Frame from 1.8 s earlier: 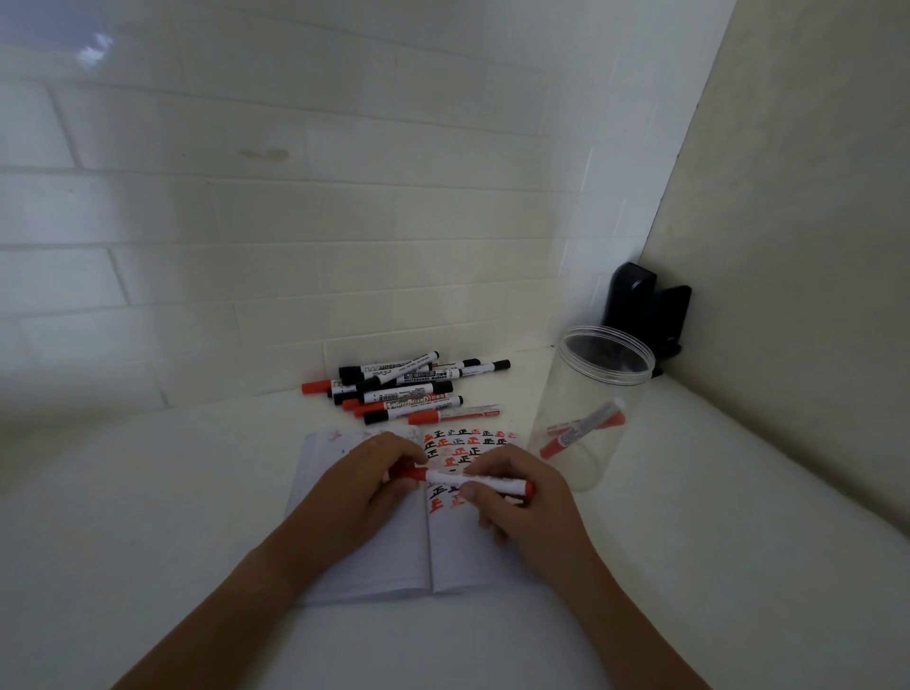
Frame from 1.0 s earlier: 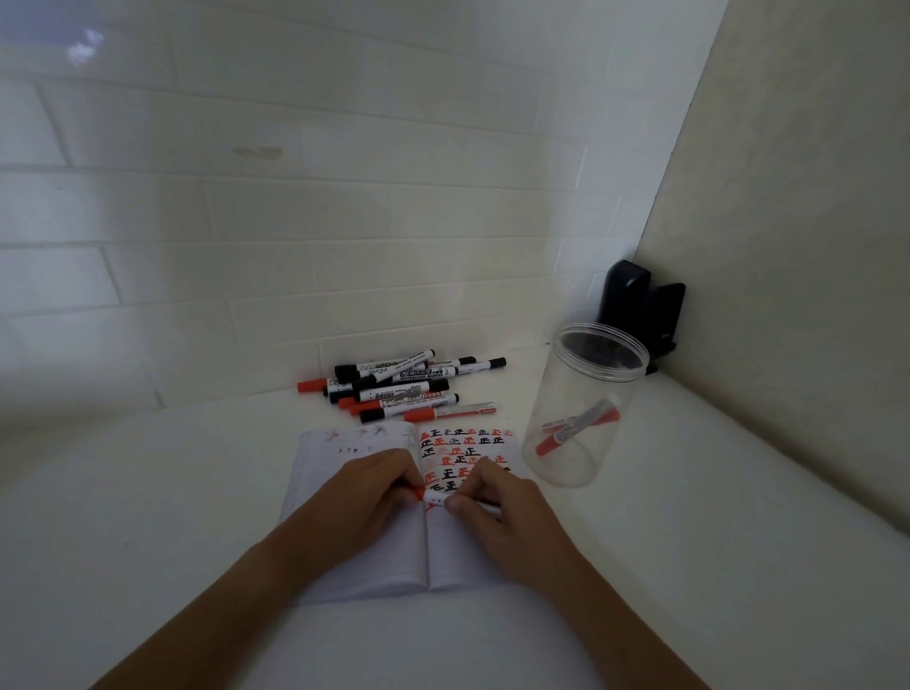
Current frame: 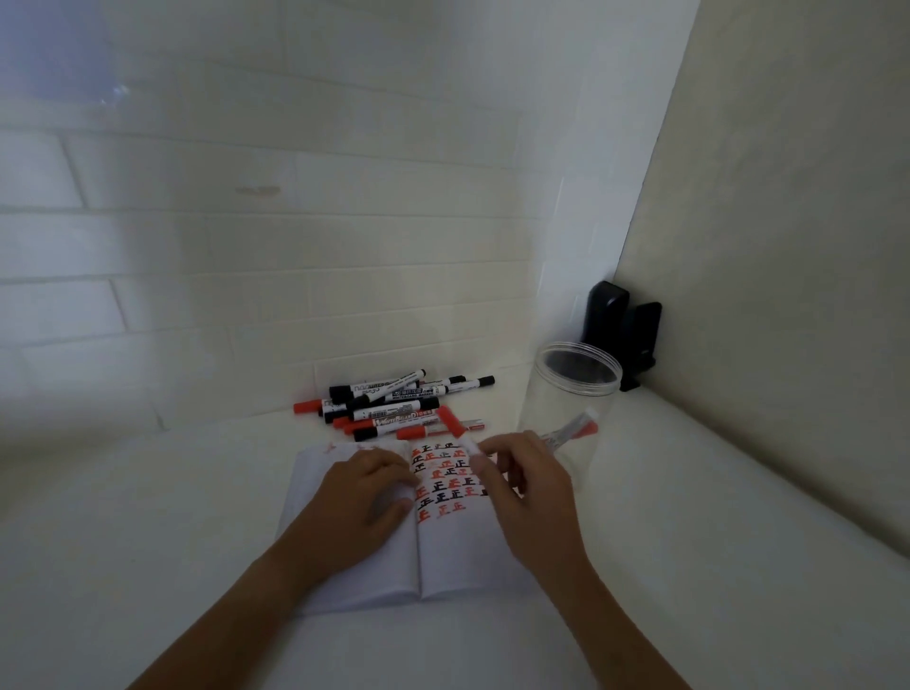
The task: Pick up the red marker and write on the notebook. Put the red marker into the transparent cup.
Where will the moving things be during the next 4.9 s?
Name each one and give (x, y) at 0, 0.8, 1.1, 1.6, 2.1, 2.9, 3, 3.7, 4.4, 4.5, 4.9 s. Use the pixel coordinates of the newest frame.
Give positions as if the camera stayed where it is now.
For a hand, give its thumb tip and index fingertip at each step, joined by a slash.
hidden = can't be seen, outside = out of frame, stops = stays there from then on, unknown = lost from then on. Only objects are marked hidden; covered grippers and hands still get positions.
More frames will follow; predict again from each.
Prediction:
red marker with red end: (469, 445) (615, 333) (554, 399) (537, 431) stops
slim red marker: (438, 430) (438, 430) (438, 430) (438, 430) (439, 429) (441, 455) (454, 487) (451, 507) (492, 467) (515, 472) (514, 455)
left hand: (409, 498)/(419, 476) (405, 497)/(418, 480) (406, 496)/(419, 481) (408, 497)/(419, 480) (402, 441)/(408, 430) (395, 440)/(400, 440) (413, 468)/(417, 469) (427, 496)/(432, 503) (411, 480)/(411, 467) (409, 482)/(411, 458) (427, 496)/(422, 455)
right hand: (476, 455)/(480, 456) (610, 337)/(622, 338) (572, 359)/(564, 391) (550, 377)/(553, 364) (470, 496)/(467, 496) (463, 486)/(470, 445) (453, 491)/(455, 460) (442, 506)/(444, 490) (494, 465)/(480, 438) (510, 464)/(487, 451) (496, 456)/(494, 491)

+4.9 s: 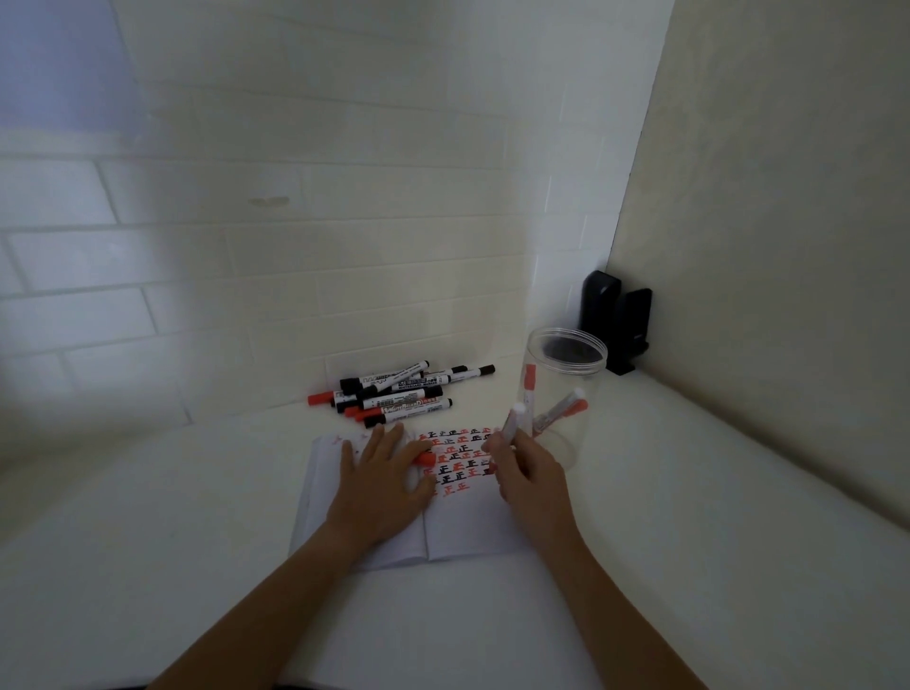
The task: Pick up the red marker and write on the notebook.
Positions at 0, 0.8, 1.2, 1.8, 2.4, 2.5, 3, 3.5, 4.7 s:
slim red marker: (509, 431) (521, 459) (518, 462) (517, 462) (519, 464) (516, 464) (520, 466) (528, 463) (476, 469)
left hand: (432, 473)/(427, 438) (432, 473)/(428, 439) (433, 474)/(429, 439) (432, 474)/(428, 439) (432, 474)/(427, 440) (432, 474)/(427, 439) (431, 474)/(427, 439) (420, 457)/(429, 442) (434, 463)/(446, 455)
right hand: (493, 432)/(492, 464) (488, 458)/(497, 467) (488, 461)/(497, 475) (488, 464)/(498, 477) (488, 464)/(496, 476) (487, 465)/(494, 477) (492, 470)/(499, 481) (492, 453)/(501, 456) (477, 463)/(477, 467)

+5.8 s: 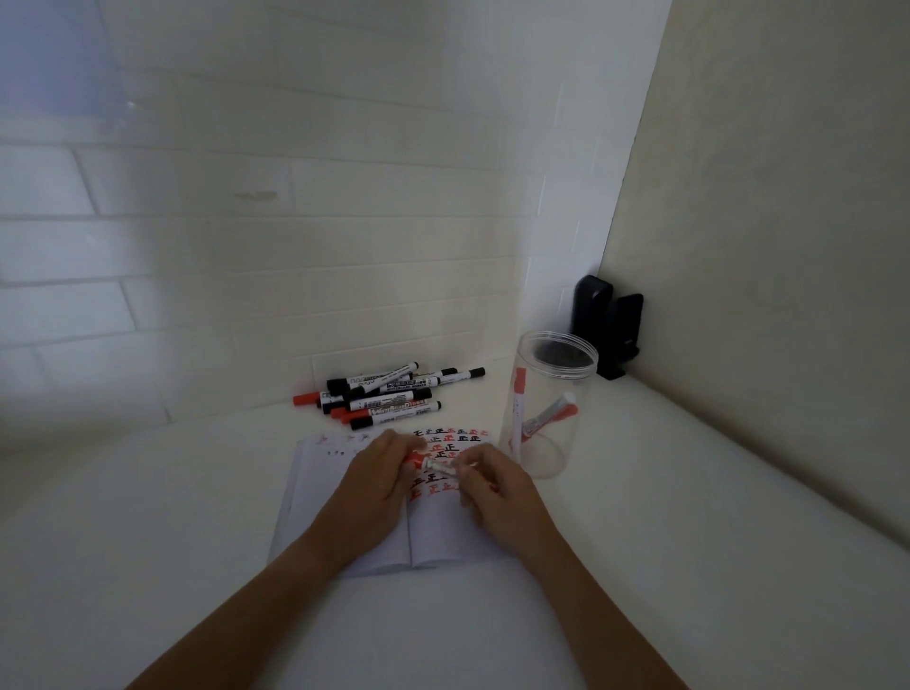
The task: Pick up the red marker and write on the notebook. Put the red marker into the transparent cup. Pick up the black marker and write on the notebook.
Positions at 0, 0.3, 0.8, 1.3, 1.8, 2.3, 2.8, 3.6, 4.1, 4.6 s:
slim red marker: (445, 467) (509, 379) (530, 418) stops
black marker: (397, 414) (397, 414) (397, 414) (397, 414) (397, 414) (434, 445) (450, 477) (482, 447) (498, 448) (528, 448)
left hand: (416, 456)/(427, 442) (423, 479)/(423, 446) (424, 481)/(424, 447) (426, 481)/(423, 446) (351, 441)/(363, 430) (372, 454)/(406, 436) (432, 476)/(433, 480) (406, 464)/(411, 444) (414, 473)/(418, 441) (413, 475)/(420, 442)
right hand: (463, 466)/(458, 473) (527, 377)/(527, 377) (541, 336)/(553, 355) (463, 477)/(466, 482) (464, 476)/(465, 479) (464, 471)/(467, 438) (445, 484)/(442, 471) (485, 458)/(481, 422) (482, 454)/(488, 455) (497, 458)/(500, 471)

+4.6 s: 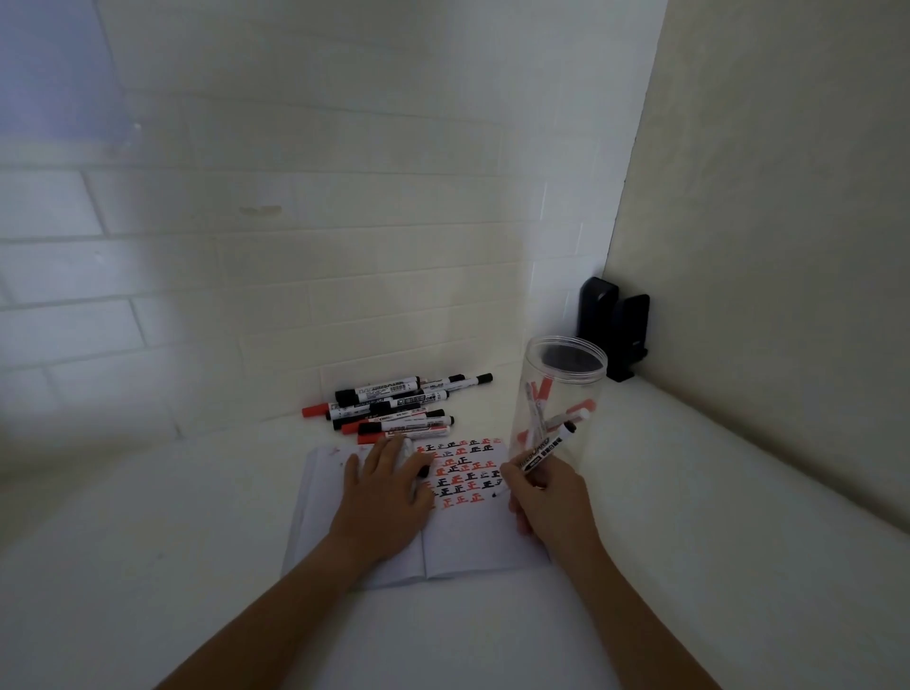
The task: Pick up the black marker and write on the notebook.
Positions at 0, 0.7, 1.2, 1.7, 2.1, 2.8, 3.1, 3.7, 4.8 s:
black marker: (539, 454) (535, 461) (537, 460) (539, 460) (536, 462) (542, 461) (537, 481) (492, 491) (458, 499)
left hand: (424, 484)/(429, 451) (425, 484)/(429, 451) (426, 483)/(430, 451) (425, 483)/(429, 451) (426, 482)/(430, 450) (424, 478)/(431, 450) (426, 476)/(434, 453) (439, 487)/(458, 475) (446, 494)/(450, 492)
right hand: (508, 465)/(511, 478) (505, 469)/(510, 480) (510, 469)/(511, 481) (511, 472)/(513, 486) (506, 471)/(510, 481) (516, 473)/(519, 492) (504, 464)/(500, 462) (466, 486)/(471, 485) (456, 505)/(462, 502)

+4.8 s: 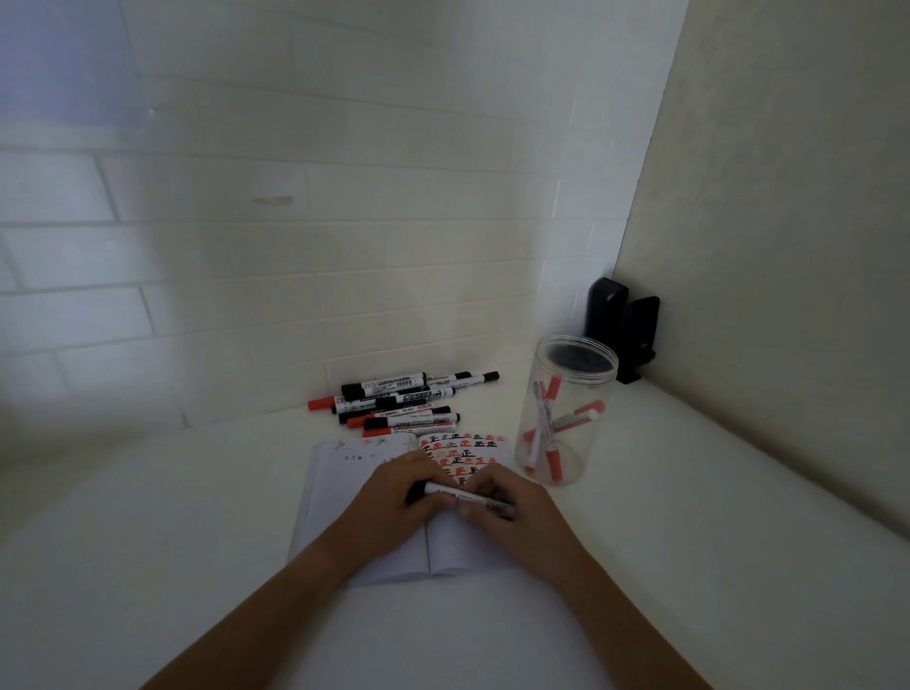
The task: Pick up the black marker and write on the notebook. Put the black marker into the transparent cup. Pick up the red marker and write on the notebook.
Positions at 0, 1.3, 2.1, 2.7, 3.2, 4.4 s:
black marker: (464, 497) (619, 329) (572, 428) stops
red marker with red label: (411, 431) (411, 431) (411, 431) (426, 425) (422, 418) (495, 453)
left hand: (452, 492)/(456, 489) (424, 477)/(437, 459) (428, 475)/(435, 456) (389, 438)/(408, 421) (397, 424)/(399, 414) (444, 462)/(455, 463)
right hand: (462, 503)/(468, 500) (647, 302)/(652, 294) (487, 490)/(485, 492) (491, 491)/(482, 490) (491, 490)/(483, 487) (490, 471)/(492, 468)

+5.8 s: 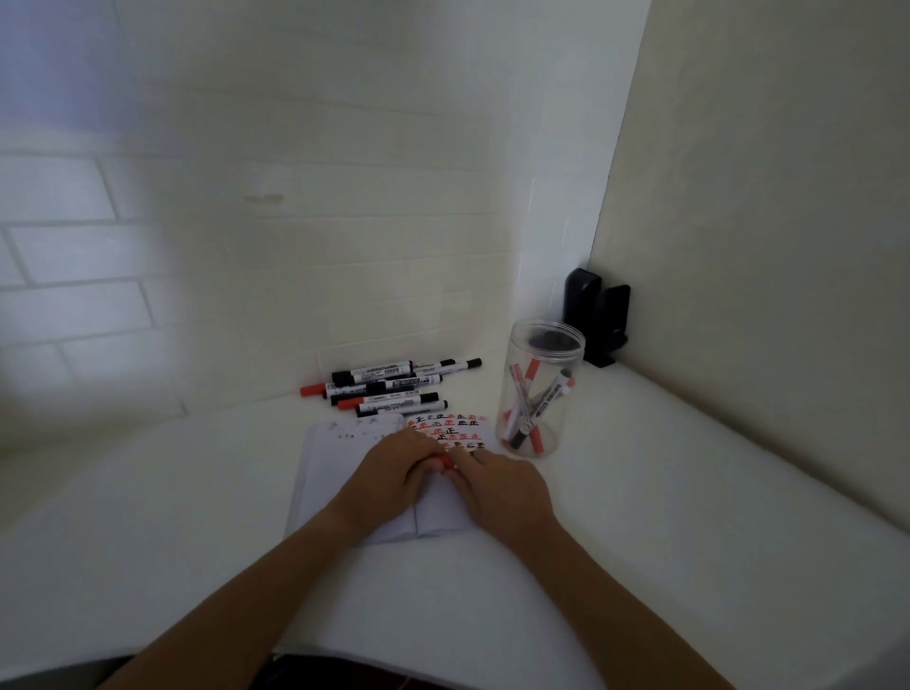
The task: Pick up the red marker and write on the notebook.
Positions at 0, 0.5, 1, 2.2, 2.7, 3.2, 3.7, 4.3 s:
red marker with red label: (458, 467) (489, 430) (512, 455) (528, 445) (532, 445) (528, 447) (532, 445) (494, 462)
left hand: (439, 453)/(447, 454) (409, 437)/(410, 429) (421, 449)/(422, 437) (416, 451)/(416, 429) (416, 450)/(415, 429) (416, 451)/(414, 429) (415, 443)/(417, 429) (414, 449)/(429, 438)
right hand: (450, 466)/(451, 449) (494, 447)/(480, 410) (484, 442)/(500, 438) (503, 445)/(503, 464) (507, 445)/(506, 466) (504, 448)/(504, 467) (507, 450)/(512, 468) (482, 451)/(470, 443)

